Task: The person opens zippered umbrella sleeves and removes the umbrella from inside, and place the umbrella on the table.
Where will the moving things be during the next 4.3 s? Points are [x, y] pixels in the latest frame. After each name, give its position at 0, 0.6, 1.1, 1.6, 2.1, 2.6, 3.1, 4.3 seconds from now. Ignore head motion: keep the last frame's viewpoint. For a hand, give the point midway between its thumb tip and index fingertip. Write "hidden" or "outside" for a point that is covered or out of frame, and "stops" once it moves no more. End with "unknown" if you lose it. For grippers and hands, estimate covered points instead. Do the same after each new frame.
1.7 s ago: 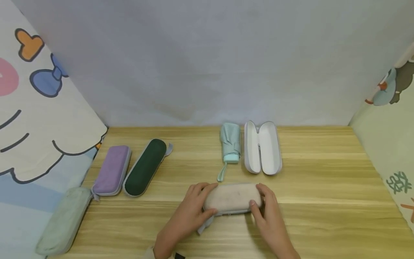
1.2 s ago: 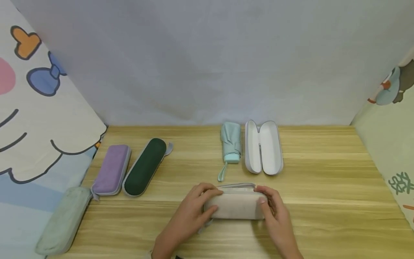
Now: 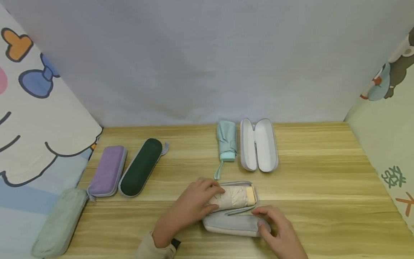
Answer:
cream folded umbrella: [231, 198] [231, 198] [231, 199] [230, 196] [224, 187] [219, 185] [198, 147] [197, 139]
left hand: [219, 195] [223, 196] [225, 194] [223, 191] [216, 186] [210, 183] [192, 151] [196, 139]

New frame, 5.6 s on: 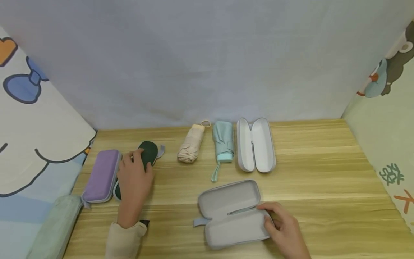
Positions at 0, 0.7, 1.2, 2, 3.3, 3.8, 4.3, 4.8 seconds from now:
beige zippered umbrella case: [234, 214] [266, 190] [295, 169] [314, 156] [312, 152] [306, 149] stops
dark green zippered umbrella case: [136, 171] [136, 172] [138, 175] [158, 197] [205, 213] [206, 215] [211, 215] [214, 213]
left hand: [146, 154] [141, 162] [141, 170] [159, 192] [208, 207] [210, 208] [214, 208] [218, 206]
right hand: [256, 208] [289, 190] [314, 178] [329, 170] [325, 162] [321, 156] [318, 162] [312, 171]

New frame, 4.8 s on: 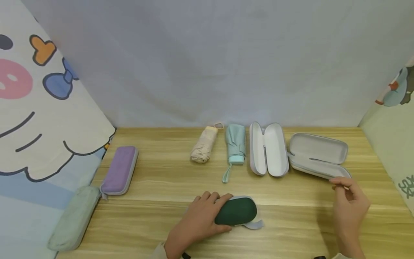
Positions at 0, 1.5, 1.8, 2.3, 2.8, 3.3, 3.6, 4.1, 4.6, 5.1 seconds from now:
dark green zippered umbrella case: [224, 212] [228, 201] [229, 200] [228, 199] [229, 198] [229, 198] [230, 198] [232, 201] [232, 207] [233, 216]
left hand: [228, 206] [233, 193] [232, 192] [233, 192] [233, 190] [232, 190] [233, 190] [235, 197] [236, 204] [237, 213]
right hand: [325, 177] [248, 206] [246, 205] [246, 205] [249, 205] [252, 205] [252, 205] [262, 201] [262, 199] [257, 202]

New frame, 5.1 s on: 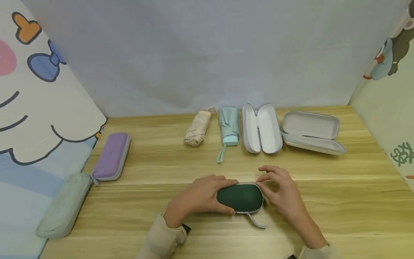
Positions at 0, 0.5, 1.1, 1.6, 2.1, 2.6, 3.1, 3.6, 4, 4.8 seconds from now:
dark green zippered umbrella case: [228, 196] [229, 204] [223, 200] [222, 203] [225, 203] stops
left hand: [232, 193] [233, 201] [225, 196] [219, 195] [222, 202] stops
right hand: [253, 182] [249, 187] [244, 193] [242, 205] [244, 205] [237, 191] [232, 183] [229, 177] [226, 173] [221, 166]

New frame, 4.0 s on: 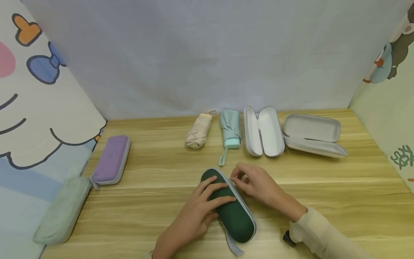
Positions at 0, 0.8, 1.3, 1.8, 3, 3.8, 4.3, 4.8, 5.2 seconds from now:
dark green zippered umbrella case: [228, 206] [230, 206] [230, 205] [225, 207] [215, 199] [215, 197] [216, 197] [216, 200] [215, 201]
left hand: [223, 202] [226, 203] [226, 203] [220, 204] [217, 203] [210, 190] [209, 191] [209, 194] [208, 194]
right hand: [229, 176] [223, 169] [217, 165] [221, 166] [242, 179] [244, 185] [246, 185] stops

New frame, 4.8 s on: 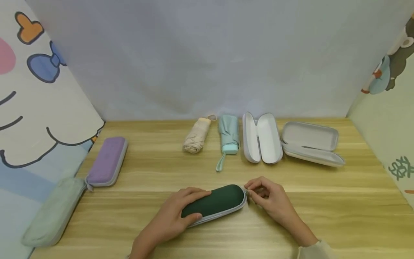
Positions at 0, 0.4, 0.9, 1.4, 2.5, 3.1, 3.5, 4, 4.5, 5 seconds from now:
dark green zippered umbrella case: [212, 206] [211, 207] [213, 206] [217, 216] [217, 227] [217, 227] [217, 225] [218, 223] stops
left hand: [205, 199] [204, 199] [206, 198] [207, 206] [207, 216] [207, 216] [207, 210] [207, 203] [206, 198] [204, 195]
right hand: [243, 187] [242, 187] [243, 187] [239, 195] [220, 205] [208, 202] [212, 199] [231, 209] [232, 209] [237, 198]

